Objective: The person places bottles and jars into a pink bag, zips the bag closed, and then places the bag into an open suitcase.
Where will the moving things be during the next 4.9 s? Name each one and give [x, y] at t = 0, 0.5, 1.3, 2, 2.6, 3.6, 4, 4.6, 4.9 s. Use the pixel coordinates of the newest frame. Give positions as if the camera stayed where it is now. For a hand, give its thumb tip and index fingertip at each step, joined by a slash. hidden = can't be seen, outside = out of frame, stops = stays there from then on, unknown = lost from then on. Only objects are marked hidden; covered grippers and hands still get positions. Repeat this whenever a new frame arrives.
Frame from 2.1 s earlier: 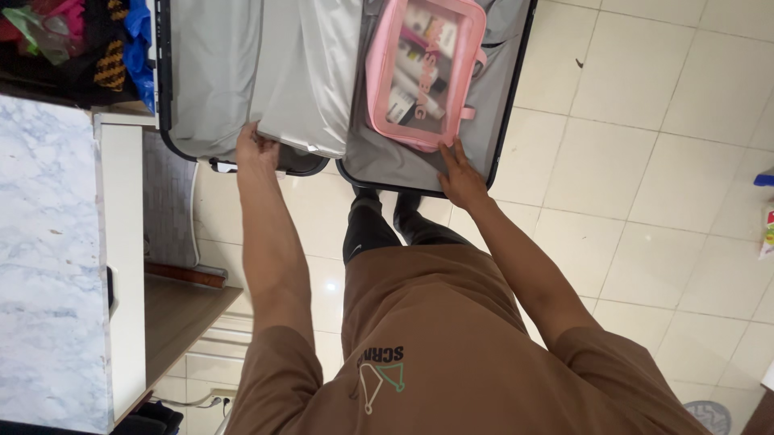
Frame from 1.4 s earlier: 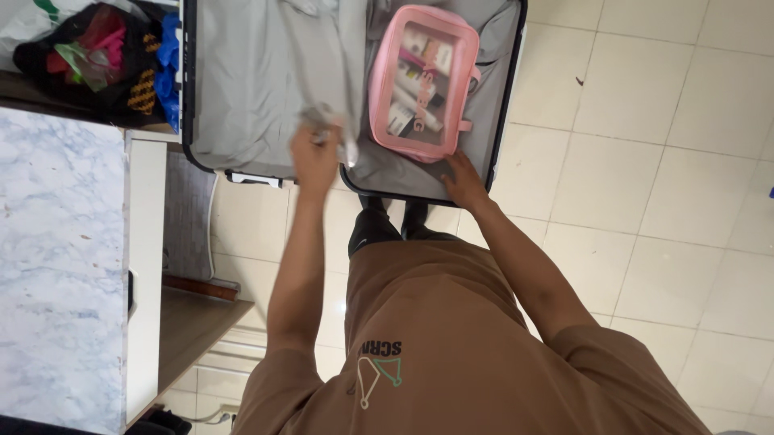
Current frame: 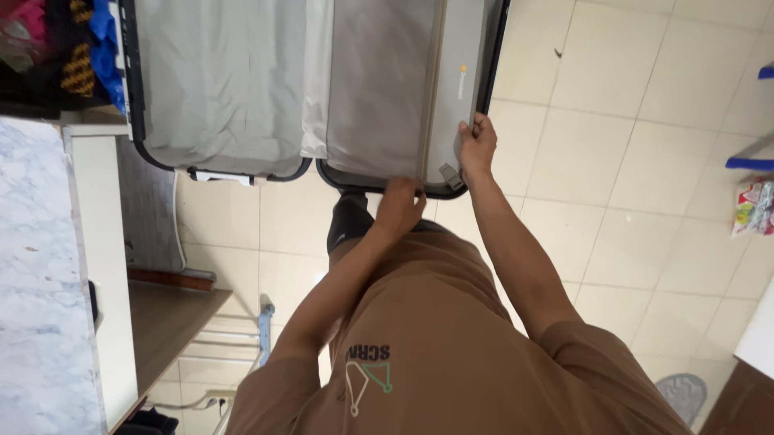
gray fabric suitcase divider flap: [405, 85] [396, 123] [423, 160] [432, 167] [432, 163] [418, 142] [411, 122] [401, 87] [400, 82]
left hand: [422, 194]/[420, 186] [432, 174]/[436, 181] [441, 175]/[435, 178] [447, 195]/[440, 200] [456, 197]/[454, 187] [450, 190]/[449, 181] [465, 182]/[452, 179] [462, 131]/[432, 104] [474, 98]/[435, 88]
right hand: [463, 125]/[465, 117] [454, 162]/[464, 137] [459, 179]/[455, 166] [464, 184]/[463, 175] [464, 181]/[464, 174] [465, 182]/[461, 169] [469, 165]/[467, 160] [474, 20]/[472, 2] outside

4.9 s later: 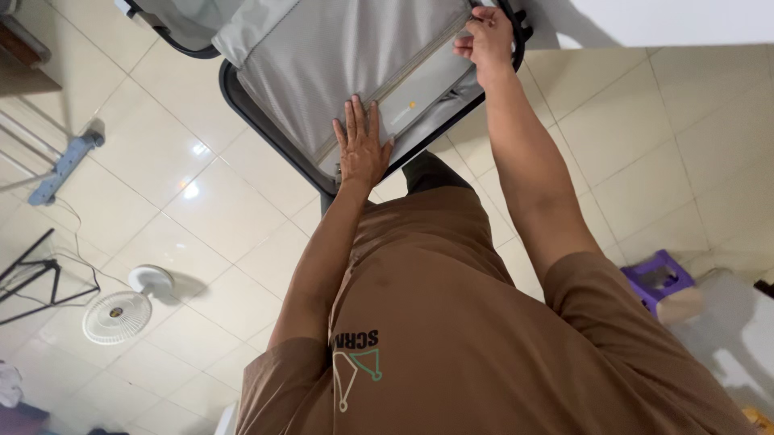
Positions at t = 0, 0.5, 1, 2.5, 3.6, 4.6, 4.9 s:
gray fabric suitcase divider flap: [351, 66] [362, 80] [359, 81] [362, 80] [361, 53] stops
left hand: [393, 140]/[370, 102] [466, 82]/[463, 56] [486, 52]/[477, 54] [504, 51]/[491, 55] [354, 130]/[312, 114] [283, 162]/[264, 122] [247, 153]/[238, 114]
right hand: [473, 23]/[475, 14] [544, 58]/[536, 53] [517, 74]/[526, 45] [514, 65]/[523, 40] [410, 95]/[404, 52] [298, 138]/[310, 100] [300, 126]/[317, 91]

